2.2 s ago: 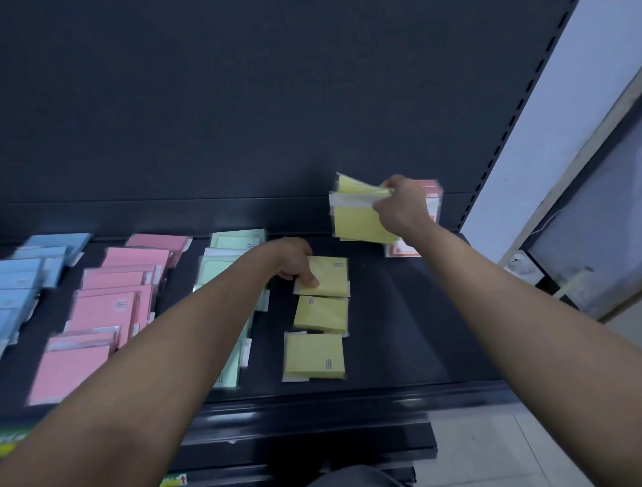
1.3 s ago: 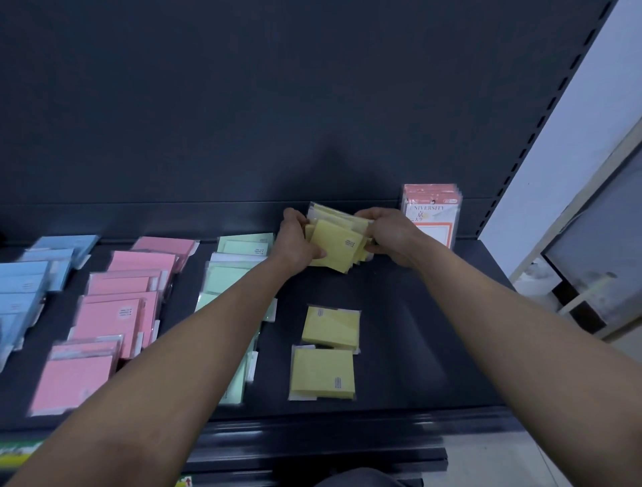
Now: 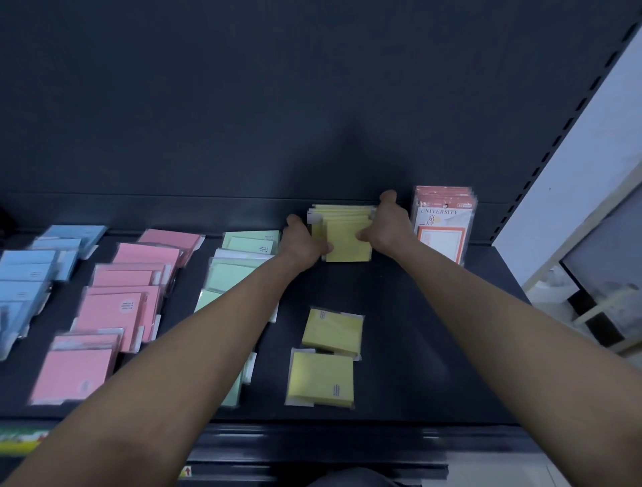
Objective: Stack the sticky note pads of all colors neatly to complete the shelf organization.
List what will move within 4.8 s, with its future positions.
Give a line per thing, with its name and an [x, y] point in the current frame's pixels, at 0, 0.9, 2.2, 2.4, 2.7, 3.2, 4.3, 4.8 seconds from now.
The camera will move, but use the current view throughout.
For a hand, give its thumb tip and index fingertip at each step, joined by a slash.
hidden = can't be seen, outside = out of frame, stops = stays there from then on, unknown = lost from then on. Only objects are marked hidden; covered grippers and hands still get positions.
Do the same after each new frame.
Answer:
yellow sticky note pad: [334, 331] [334, 331] [346, 264] [346, 258] [344, 241] [349, 236] hidden hidden
small yellow sticky note pad: [321, 379] [321, 379] [327, 288] [336, 274] [340, 255] [349, 256] [355, 253] [355, 253]
bunch of green sticky note pads: [233, 272] [233, 272] [233, 272] [233, 272] [233, 272] [233, 272] [255, 272] [245, 275]
left hand: [332, 247]/[303, 227] [315, 347]/[317, 312] [318, 294]/[316, 279] [327, 276]/[317, 248] [324, 250]/[317, 233] [339, 257]/[323, 242] [228, 298]/[222, 277] [198, 365]/[219, 290]
right hand: [359, 234]/[380, 203] [351, 298]/[356, 293] [360, 257]/[357, 250] [361, 254]/[356, 251] [353, 239]/[365, 244] [362, 252]/[371, 247] [266, 267]/[275, 259] [261, 289]/[272, 270]

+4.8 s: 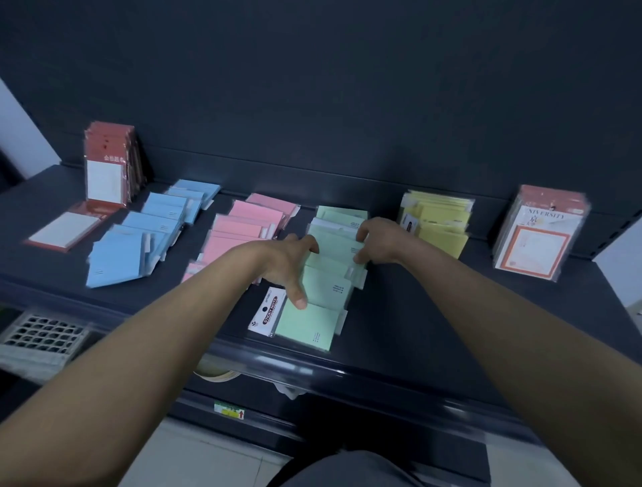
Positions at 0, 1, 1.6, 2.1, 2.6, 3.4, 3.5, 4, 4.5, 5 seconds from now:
bunch of green sticky note pads: [334, 246] [347, 226] [359, 216] [350, 223] [354, 205] [380, 184] [380, 182] [380, 182] [365, 163] [316, 187]
green sticky note pad: [341, 219] [341, 219] [341, 219] [341, 219] [341, 219] [338, 222] [340, 224] [347, 234] [338, 225] [328, 215]
left hand: [299, 309]/[317, 252] [313, 235]/[307, 223] [323, 238]/[319, 228] [313, 232]/[317, 226] [316, 210]/[318, 206] [331, 227]/[325, 215] [334, 229]/[327, 214] [340, 237]/[329, 208] [327, 231]/[329, 205] [322, 215]/[315, 190]
right hand: [355, 257]/[363, 243] [380, 218]/[377, 210] [390, 206]/[383, 200] [368, 221]/[367, 213] [385, 207]/[383, 198] [428, 190]/[430, 177] [427, 190]/[425, 180] [429, 194]/[424, 186] [418, 181]/[417, 165] [372, 208]/[357, 196]

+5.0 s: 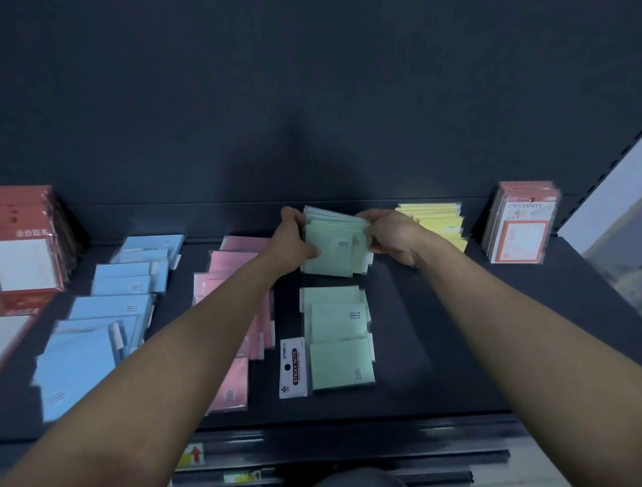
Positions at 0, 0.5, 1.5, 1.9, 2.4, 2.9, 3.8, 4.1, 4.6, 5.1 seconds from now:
bunch of green sticky note pads: [338, 236] [339, 228] [336, 220] stops
green sticky note pad: [329, 249] [334, 240] [343, 235] [343, 235] [343, 235] hidden hidden hidden hidden hidden
square green sticky note pad: [337, 321] [337, 321] [337, 321] [344, 321] [344, 317] [355, 242] [354, 250] [346, 243] [344, 236] [343, 232]
green sticky note pad with white header card: [341, 363] [341, 363] [341, 363] [343, 368] [340, 345] [341, 336] [342, 307] [337, 279] [338, 260] [346, 258]
left hand: [318, 249]/[304, 223] [325, 238]/[307, 215] [338, 263]/[326, 260] [329, 361]/[327, 302] [326, 335]/[323, 293] [328, 324]/[317, 288] [334, 311]/[329, 278] [331, 285]/[324, 263] [334, 265]/[296, 222] [340, 265]/[322, 236]
right hand: [370, 232]/[350, 221] [358, 226]/[365, 212] [347, 266]/[348, 265] [344, 303]/[347, 294] [347, 304]/[351, 290] [368, 224]/[365, 210] [365, 232]/[363, 217] [360, 240]/[358, 223] [350, 245]/[360, 240] [349, 261]/[350, 249]

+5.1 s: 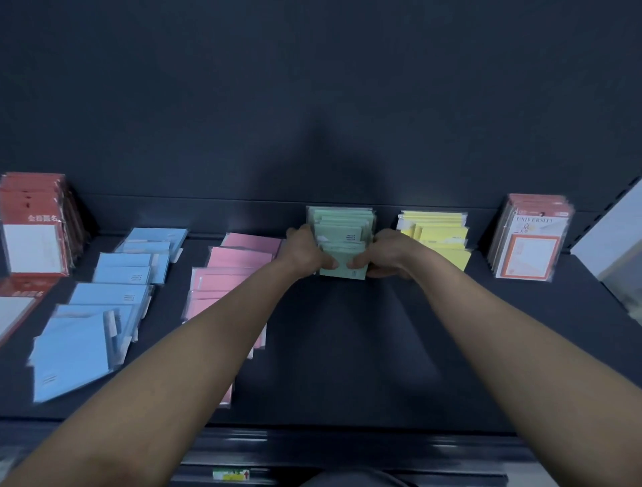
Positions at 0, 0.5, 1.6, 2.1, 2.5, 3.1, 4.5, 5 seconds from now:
green sticky note pad with white header card: [343, 262] [339, 260] [333, 268] [336, 265] [303, 265] stops
bunch of pink sticky note pads: [224, 273] [224, 273] [224, 273] [224, 273] [224, 273] [193, 286] [205, 257] [196, 277]
left hand: [338, 269]/[323, 238] [337, 271]/[322, 238] [326, 267]/[315, 233] [333, 268]/[313, 225] [297, 246]/[284, 218] [202, 325]/[208, 300] [212, 297]/[207, 266] [213, 286]/[205, 250]
right hand: [347, 266]/[350, 253] [350, 268]/[353, 252] [364, 266]/[367, 269] [369, 264]/[377, 266] [314, 236]/[324, 234] [237, 276]/[252, 268] [279, 221]/[266, 220] [253, 253]/[259, 260]

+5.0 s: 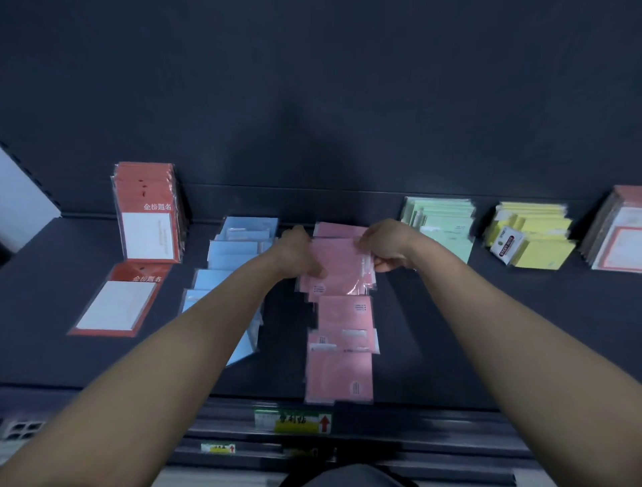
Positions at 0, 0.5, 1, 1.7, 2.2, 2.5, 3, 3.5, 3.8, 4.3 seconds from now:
bunch of pink sticky note pads: [340, 265] [340, 267] [338, 270] [338, 270] [335, 274] [337, 268] [345, 264] [353, 236] [356, 215] [351, 221]
wide pink sticky note pad: [340, 231] [339, 232] [336, 236] [333, 238] [333, 238] [347, 200] [348, 229] [353, 204] [355, 189] [353, 198]
left hand: [327, 274]/[308, 239] [325, 284]/[321, 254] [322, 286]/[318, 253] [321, 289]/[319, 248] [317, 292]/[315, 259] [319, 284]/[318, 249] [329, 269]/[317, 218] [339, 237]/[325, 206] [341, 216]/[333, 193] [320, 279]/[314, 250]
right hand: [358, 242]/[361, 249] [364, 236]/[361, 238] [360, 242]/[362, 236] [361, 237]/[358, 230] [368, 261]/[366, 255] [380, 187]/[366, 184] [378, 217]/[367, 217] [363, 236]/[372, 204] [363, 216]/[376, 190] [366, 220]/[377, 193]

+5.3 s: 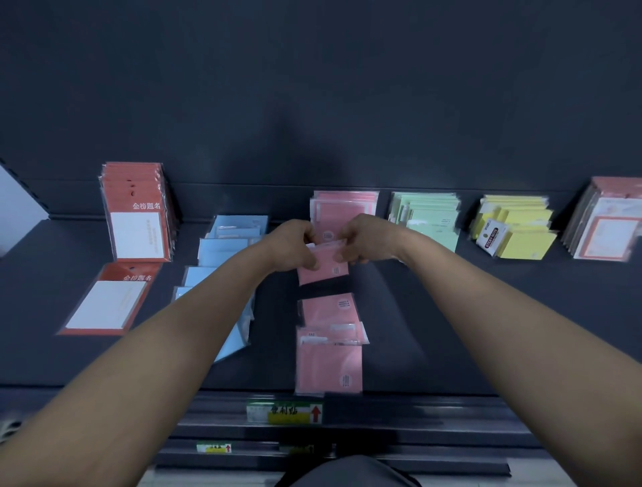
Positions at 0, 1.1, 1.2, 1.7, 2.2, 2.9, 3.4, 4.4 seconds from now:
small pink sticky note pad: [323, 262] [361, 244] [358, 244] [340, 253] [336, 262] [377, 208] [366, 216] [323, 232]
pink sticky note pad: [330, 311] [335, 315] [346, 324] [346, 324] [346, 324] [340, 273] [342, 225] [316, 222]
pink sticky note pad: [329, 365] [329, 365] [329, 365] [330, 336] [337, 284] [377, 223] [369, 236] [326, 250]
left hand: [317, 267]/[318, 247] [314, 299]/[307, 284] [324, 317]/[312, 304] [315, 320]/[318, 312] [317, 272]/[312, 259] [308, 265]/[313, 249] [327, 223]/[328, 211] [316, 247]/[312, 223]
right hand: [335, 259]/[334, 254] [374, 239]/[373, 239] [370, 238]/[368, 234] [354, 240]/[349, 243] [343, 280]/[335, 263] [384, 225]/[386, 214] [382, 236]/[376, 220] [374, 221]/[361, 217]

